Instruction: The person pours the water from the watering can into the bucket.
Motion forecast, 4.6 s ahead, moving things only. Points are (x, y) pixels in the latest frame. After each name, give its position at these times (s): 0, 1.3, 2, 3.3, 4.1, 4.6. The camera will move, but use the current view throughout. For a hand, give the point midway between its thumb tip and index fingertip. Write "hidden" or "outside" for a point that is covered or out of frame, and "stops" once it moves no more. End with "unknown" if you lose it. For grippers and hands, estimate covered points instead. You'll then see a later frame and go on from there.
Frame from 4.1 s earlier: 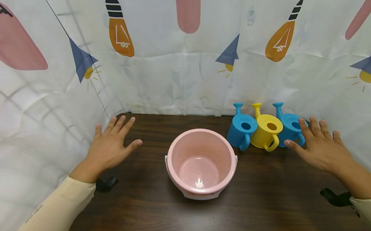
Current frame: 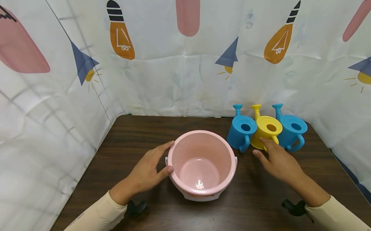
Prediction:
blue plastic watering can: (242, 132) (242, 132) (242, 132) (241, 132) (249, 131) (257, 131)
right hand: (253, 146) (243, 145) (239, 146) (248, 144) (266, 141) (279, 138)

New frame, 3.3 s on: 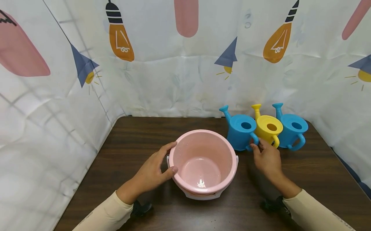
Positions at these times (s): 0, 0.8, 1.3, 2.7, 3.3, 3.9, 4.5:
blue plastic watering can: (241, 132) (249, 131) (257, 131) (259, 142) (256, 148) (253, 147) (250, 146)
right hand: (249, 143) (267, 141) (280, 138) (288, 142) (286, 144) (284, 140) (279, 135)

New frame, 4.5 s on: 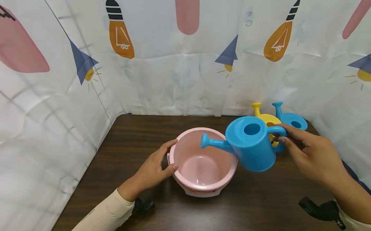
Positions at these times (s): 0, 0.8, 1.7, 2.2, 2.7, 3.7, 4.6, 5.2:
right hand: (279, 133) (275, 130) (272, 129) stops

